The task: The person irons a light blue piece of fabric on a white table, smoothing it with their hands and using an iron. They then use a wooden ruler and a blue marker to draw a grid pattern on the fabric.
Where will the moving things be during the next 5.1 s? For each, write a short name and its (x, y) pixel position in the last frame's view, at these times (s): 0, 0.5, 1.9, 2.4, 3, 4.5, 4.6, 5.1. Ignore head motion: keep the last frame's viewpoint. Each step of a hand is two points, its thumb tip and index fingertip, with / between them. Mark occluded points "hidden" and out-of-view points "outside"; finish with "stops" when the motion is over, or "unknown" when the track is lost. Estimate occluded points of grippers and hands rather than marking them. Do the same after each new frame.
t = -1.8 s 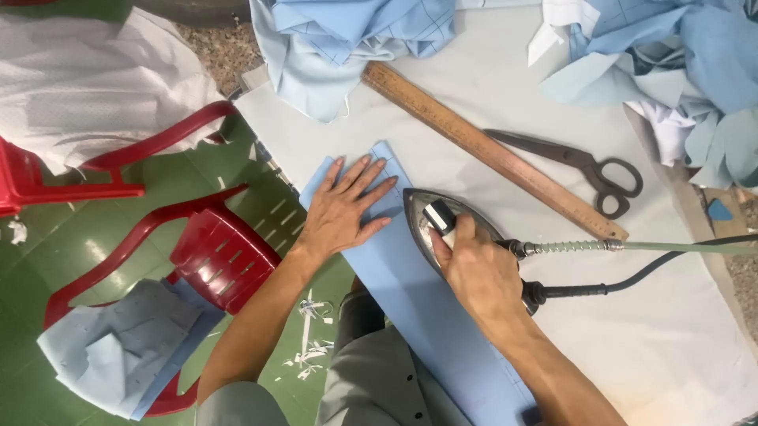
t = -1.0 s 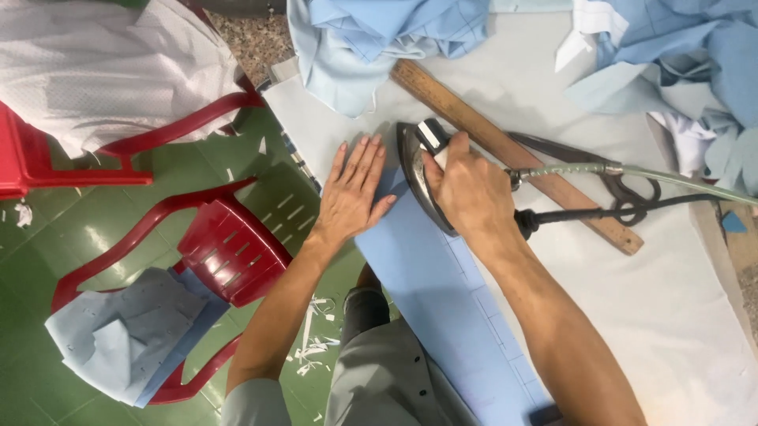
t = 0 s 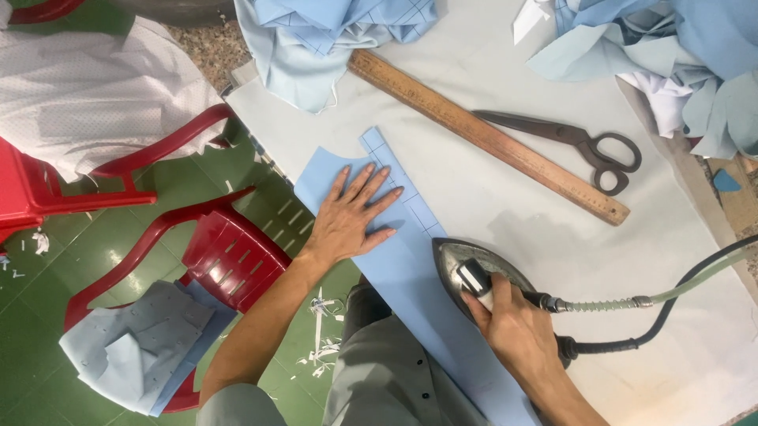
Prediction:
metal steam iron: (493, 293) (461, 232) (417, 165) (424, 167) (551, 280) (547, 314) (583, 343) (723, 400)
black rectangular block: hidden hidden hidden (497, 335) (363, 138) (365, 128) (375, 142) (587, 309)
left hand: (398, 229)/(402, 187) (390, 211)/(392, 170) outside/(586, 408) (487, 307)/(512, 299) (387, 179)/(396, 157) (378, 163)/(401, 118) (389, 177)/(413, 137) (583, 337)/(628, 336)
right hand: (467, 300)/(498, 278) (429, 228)/(458, 217) (378, 140)/(412, 136) (384, 150)/(419, 135) (539, 270)/(568, 265) (529, 314)/(553, 302) (569, 342)/(594, 335) (731, 422)/outside

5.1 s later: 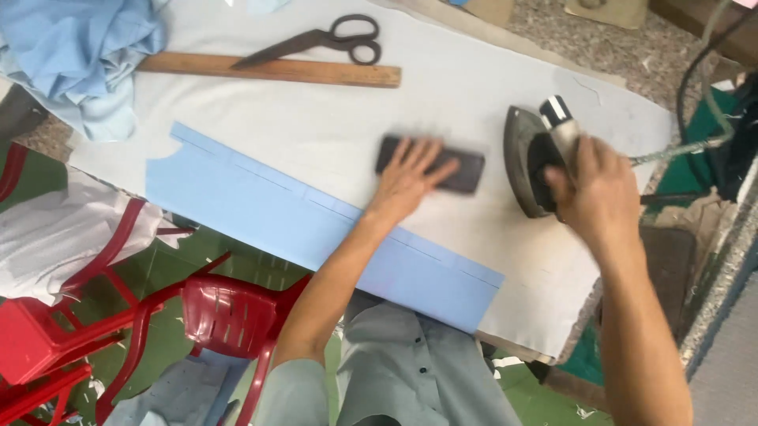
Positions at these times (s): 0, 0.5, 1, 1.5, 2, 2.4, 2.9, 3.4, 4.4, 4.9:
black rectangular block: (430, 164) (432, 121) stops
left hand: (436, 188)/(457, 162) (323, 208)/(321, 179) (307, 199)/(309, 180) (291, 212)/(293, 211) (299, 260)/(293, 238) (437, 312)/(426, 287) (483, 333)/(476, 294) (484, 329)/(476, 294) (442, 305)/(432, 270) (477, 326)/(470, 290)
right hand: (551, 172)/(583, 138) (460, 262)/(465, 245) (440, 261)/(452, 241) (444, 269)/(447, 268) (528, 283)/(532, 275) (578, 181)/(582, 158) (503, 322)/(501, 308) (503, 326)/(498, 291) (485, 334)/(480, 300) (486, 322)/(482, 298)

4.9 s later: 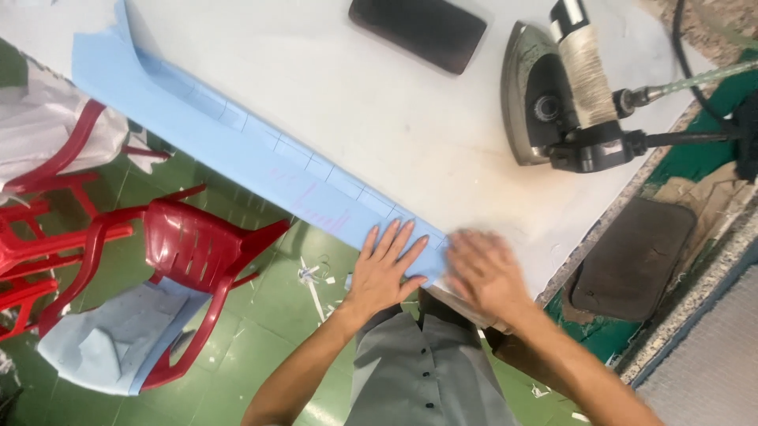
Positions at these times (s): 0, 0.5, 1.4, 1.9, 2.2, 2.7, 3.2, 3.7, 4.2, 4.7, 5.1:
metal steam iron: (566, 101) (558, 102) (493, 272) (474, 256) (475, 256) (487, 266) (445, 232) (420, 224) (434, 225) (494, 267) (476, 254)
left hand: (432, 279)/(430, 238) (428, 281)/(425, 238) (413, 271)/(413, 227) (351, 221)/(349, 184) (352, 222)/(344, 184) (398, 258)/(389, 214) (357, 220)/(345, 183) (270, 189)/(242, 160) (360, 249)/(347, 212) (391, 254)/(380, 211) (389, 250)/(380, 209)
right hand: (442, 276)/(443, 248) (548, 61)/(586, 32) (459, 287)/(485, 259) (438, 268)/(462, 241) (439, 270)/(464, 243) (451, 284)/(480, 253) (402, 242)/(432, 219) (385, 263)/(395, 215) (395, 241)/(411, 199) (460, 284)/(481, 255) (439, 271)/(461, 241)

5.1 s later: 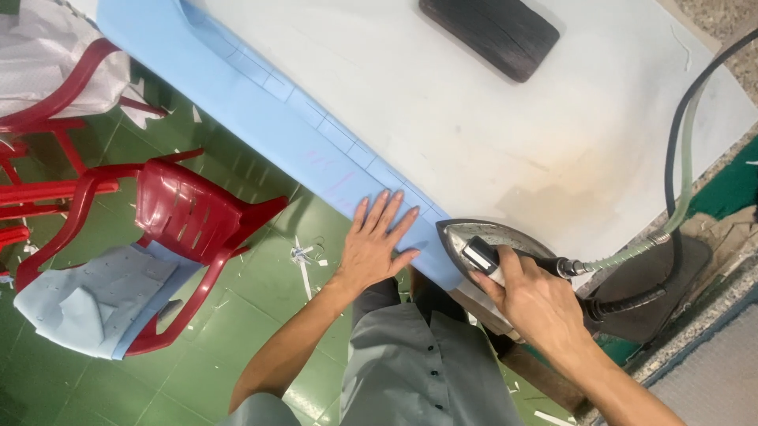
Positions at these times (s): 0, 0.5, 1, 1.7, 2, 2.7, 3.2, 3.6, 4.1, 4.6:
metal steam iron: (507, 265) (465, 225) (465, 225) (433, 194) (415, 177) (420, 181) (372, 137) (381, 156) stops
black rectangular block: (489, 30) (489, 30) (489, 30) (489, 30) (489, 30) (489, 30) (489, 30) (489, 30) (518, 150) (461, 236)
left hand: (423, 251)/(420, 208) (335, 162)/(325, 119) (383, 212)/(377, 165) (364, 188)/(362, 148) (269, 106)/(246, 71) (345, 180)/(341, 140) (297, 125)/(288, 87) (298, 128)/(275, 85) (295, 128)/(277, 86) (292, 127)/(281, 87)
right hand: (478, 280)/(502, 252) (430, 230)/(458, 206) (430, 233)/(456, 202) (397, 197)/(425, 174) (377, 177)/(408, 156) (380, 184)/(412, 165) (323, 134)/(359, 123) (530, 117)/(527, 126) (500, 203)/(536, 184) (434, 250)/(447, 221)

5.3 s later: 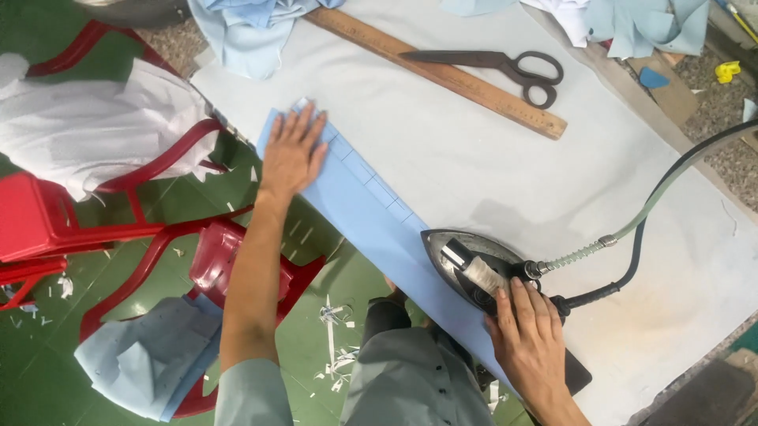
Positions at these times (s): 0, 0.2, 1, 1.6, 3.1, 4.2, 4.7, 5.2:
metal steam iron: (486, 275) (485, 273) (495, 290) (464, 255) (434, 218) (437, 232) (450, 247) (559, 367)
black rectangular block: (561, 364) (561, 364) (561, 364) (561, 364) (561, 364) hidden (416, 335) (460, 281)
left hand: (330, 143)/(325, 110) (316, 145)/(290, 119) (418, 266)/(419, 233) (328, 166)/(310, 132) (357, 192)/(349, 156) (523, 390)/(527, 372) (407, 368)/(411, 327) (442, 294)/(471, 277)
right hand: (484, 316)/(500, 290) (486, 321)/(501, 292) (465, 295)/(483, 259) (431, 250)/(455, 227) (397, 214)/(428, 203) (400, 222)/(427, 215) (418, 239)/(440, 237) (537, 375)/(561, 357)

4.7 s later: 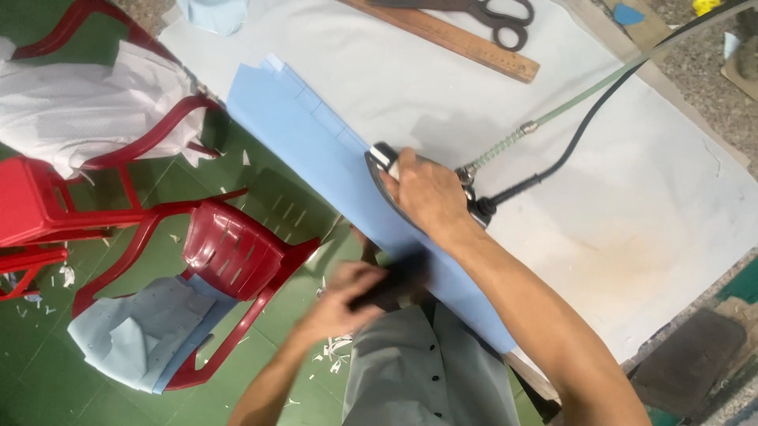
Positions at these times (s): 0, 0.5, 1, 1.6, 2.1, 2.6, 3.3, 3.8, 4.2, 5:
metal steam iron: (420, 192) (539, 311) (513, 279) (520, 290) (481, 241) (478, 172) (540, 179) (461, 163) (421, 202) (400, 163)
black rectangular block: (388, 282) (432, 228) (308, 79) (308, 79) (308, 79) (299, 70) (504, 283) (512, 265) stops
left hand: (380, 315)/(383, 274) (416, 243)/(443, 221) (379, 202)/(384, 181) (442, 269)/(443, 230) (425, 252)/(418, 214) (327, 98)/(334, 51) (520, 297)/(534, 306) (360, 191)/(355, 153) (354, 185)/(349, 147) (275, 107)/(259, 77)
right hand: (382, 176)/(406, 175) (510, 316)/(536, 300) (476, 284)/(506, 265) (489, 301)/(517, 280) (452, 246)/(475, 229) (445, 156)/(479, 157) (524, 156)/(545, 143) (443, 157)/(477, 141) (394, 205)/(418, 184) (371, 168)/(401, 155)

